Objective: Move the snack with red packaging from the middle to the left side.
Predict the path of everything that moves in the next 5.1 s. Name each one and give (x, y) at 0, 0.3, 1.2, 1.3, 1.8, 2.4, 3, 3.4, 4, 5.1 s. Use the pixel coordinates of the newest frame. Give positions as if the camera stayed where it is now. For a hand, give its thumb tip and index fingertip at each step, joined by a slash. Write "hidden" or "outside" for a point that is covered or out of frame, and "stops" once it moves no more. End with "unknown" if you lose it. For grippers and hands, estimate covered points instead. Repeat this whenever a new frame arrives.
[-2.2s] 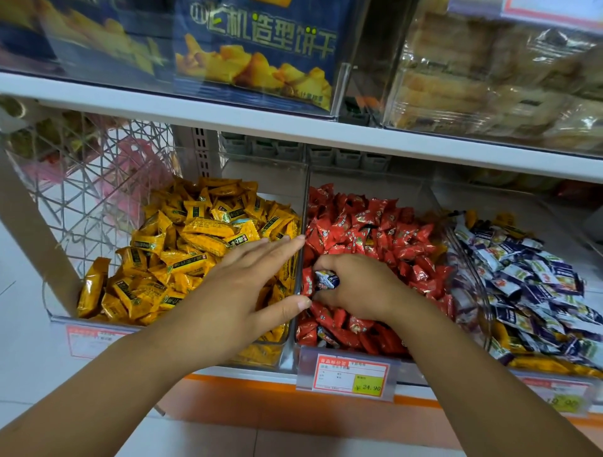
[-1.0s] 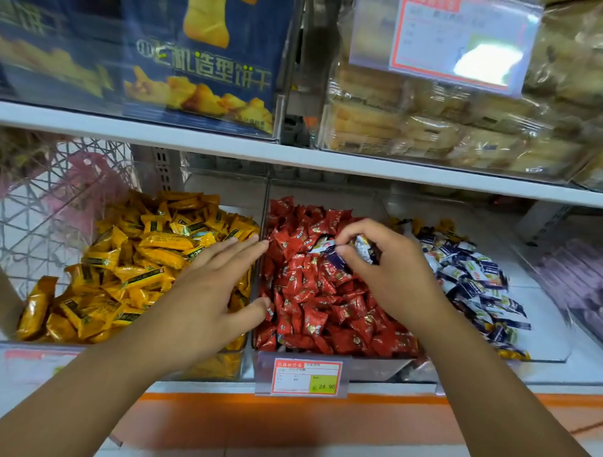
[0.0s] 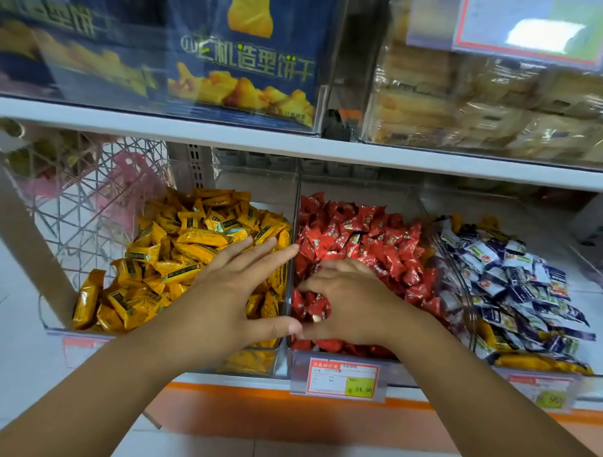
blue and white candy packet: hidden hidden (321, 340) (321, 340) (321, 340) (317, 335) (328, 287) (355, 254) (388, 250) hidden
left hand: (301, 331)/(301, 238) (300, 330)/(299, 238) (300, 331)/(296, 239) (302, 331)/(299, 239) (302, 331)/(302, 238) (300, 331)/(299, 238) (300, 331)/(300, 239) (300, 330)/(300, 240) (299, 333)/(300, 240) (310, 316)/(313, 241)
right hand: (293, 327)/(292, 281) (311, 294)/(313, 284) (331, 249)/(334, 238) (333, 247)/(334, 241) (320, 298)/(301, 316) (307, 346)/(285, 324) (319, 292)/(321, 288) (351, 253)/(350, 254) (371, 251)/(377, 243) (384, 259)/(366, 238)

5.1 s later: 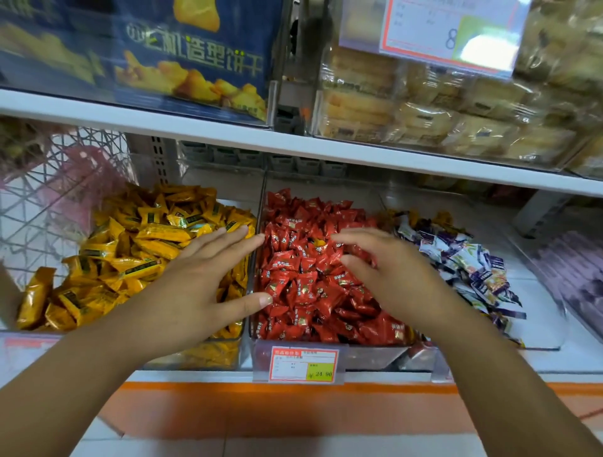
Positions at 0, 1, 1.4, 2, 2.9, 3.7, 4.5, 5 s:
yellow snack packet: (320, 243) (316, 236) (272, 245) (278, 320) (185, 195) hidden hidden hidden
handful of red candies: hidden hidden hidden hidden hidden hidden (315, 301) (348, 219)
left hand: (268, 305)/(274, 234) (263, 296)/(269, 228) (253, 234)/(263, 221) (256, 253)/(256, 233) (178, 197)/(184, 176) (270, 292)/(269, 222) (269, 295)/(269, 223) (275, 295)/(271, 225)
right hand: (342, 251)/(326, 231) (313, 239)/(309, 215) (298, 233)/(294, 216) (267, 335)/(267, 310) (335, 283)/(317, 244) (291, 232)/(310, 193) (312, 330)/(298, 282) (325, 231)/(332, 217)

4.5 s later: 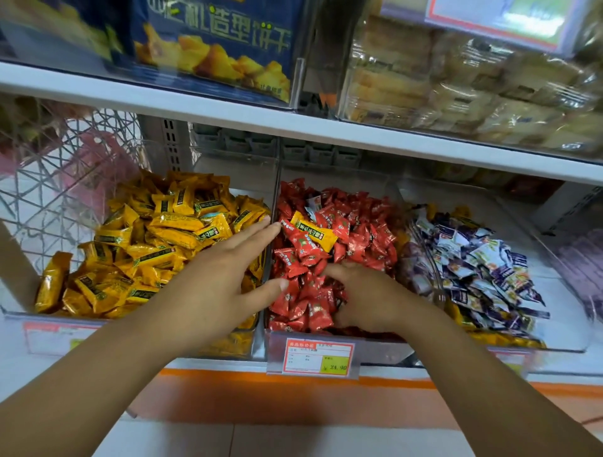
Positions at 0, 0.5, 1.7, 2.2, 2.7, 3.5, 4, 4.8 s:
handful of red candies: (330, 294) (368, 212) (345, 222) hidden hidden hidden hidden hidden
yellow snack packet: hidden (355, 249) (344, 239) (297, 238) hidden hidden hidden hidden
yellow snack packet: (314, 231) (314, 231) (314, 231) (310, 233) (307, 235) (308, 235) (290, 309) (290, 309)
yellow snack packet: hidden hidden (316, 250) (316, 250) (316, 250) (316, 250) (316, 250) (297, 240)
left hand: (288, 287)/(287, 213) (294, 287)/(290, 215) (296, 285)/(289, 215) (305, 244)/(304, 205) (247, 236)/(246, 198) (292, 244)/(292, 192) (285, 232)/(288, 222) (293, 253)/(298, 213)
right hand: (326, 323)/(313, 275) (344, 223)/(352, 209) (340, 246)/(364, 194) (303, 252)/(305, 210) (328, 238)/(323, 229) (328, 222)/(325, 220) (311, 244)/(305, 245) (307, 251)/(299, 230)

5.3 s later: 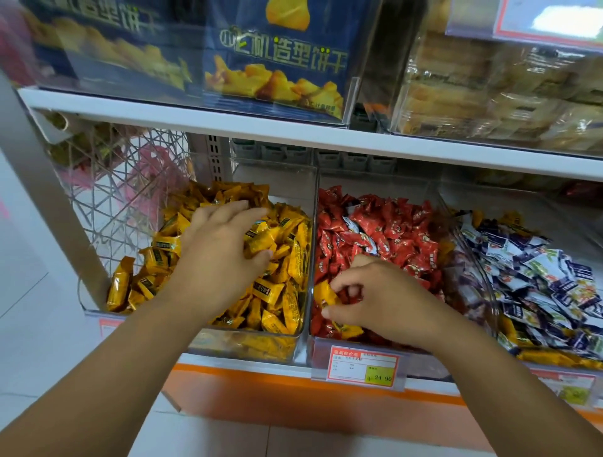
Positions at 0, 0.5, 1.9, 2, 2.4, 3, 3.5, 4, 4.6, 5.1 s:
yellow snack packet: (334, 309) (306, 219) hidden hidden hidden hidden hidden hidden hidden hidden
blue and white candy packet: (364, 241) hidden (359, 245) (360, 244) (353, 203) (370, 226) (519, 227) hidden hidden hidden
left hand: (270, 249)/(266, 207) (303, 236)/(311, 221) (331, 254)/(321, 213) (327, 255)/(320, 214) (327, 256)/(322, 214) (321, 258)/(317, 212) (331, 262)/(322, 211) (330, 263)/(324, 209) (332, 268)/(324, 211) (329, 270)/(324, 212)
right hand: (318, 310)/(324, 297) (343, 228)/(330, 213) (351, 247)/(346, 229) (351, 245)/(348, 232) (354, 204)/(355, 192) (369, 228)/(360, 222) (495, 230)/(498, 217) (373, 289)/(357, 275) (497, 226)/(498, 213) (384, 279)/(361, 243)

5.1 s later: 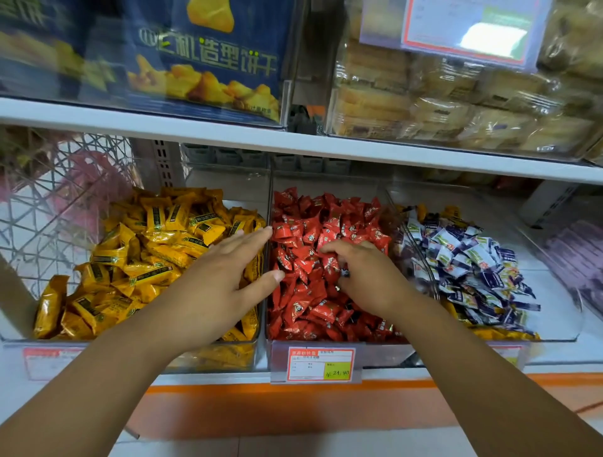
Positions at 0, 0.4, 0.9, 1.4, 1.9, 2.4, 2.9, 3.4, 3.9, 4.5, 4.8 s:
handful of red candies: hidden hidden hidden hidden hidden (283, 308) (282, 305) (290, 276) (343, 211) hidden hidden
left hand: (283, 272)/(277, 215) (284, 273)/(277, 216) (286, 279)/(279, 216) (280, 287)/(283, 223) unknown
right hand: (342, 276)/(318, 243) (351, 280)/(328, 248) (434, 225)/(422, 210) (298, 291)/(289, 256) (320, 288)/(304, 247) (271, 339)/(264, 273) (270, 341)/(263, 275) (284, 304)/(279, 279) (315, 221)/(349, 196) (343, 243)/(344, 214) (333, 253)/(335, 229)

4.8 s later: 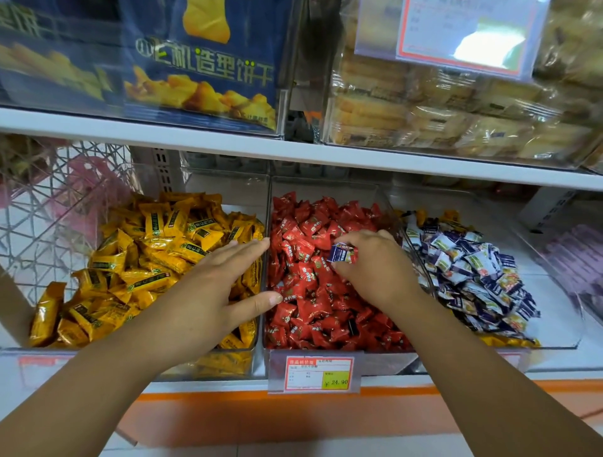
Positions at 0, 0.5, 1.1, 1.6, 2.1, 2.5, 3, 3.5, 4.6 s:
blue and white candy packet: (343, 253) (414, 220) hidden hidden hidden hidden hidden hidden hidden
handful of red candies: hidden hidden (326, 317) (347, 268) hidden hidden hidden hidden hidden
right hand: (333, 258)/(335, 234) (395, 225)/(396, 207) (321, 346)/(301, 279) (327, 266)/(325, 250) (346, 245)/(333, 230) (294, 293)/(290, 265) (297, 282)/(302, 277) (292, 274)/(294, 254) (332, 307)/(304, 293)

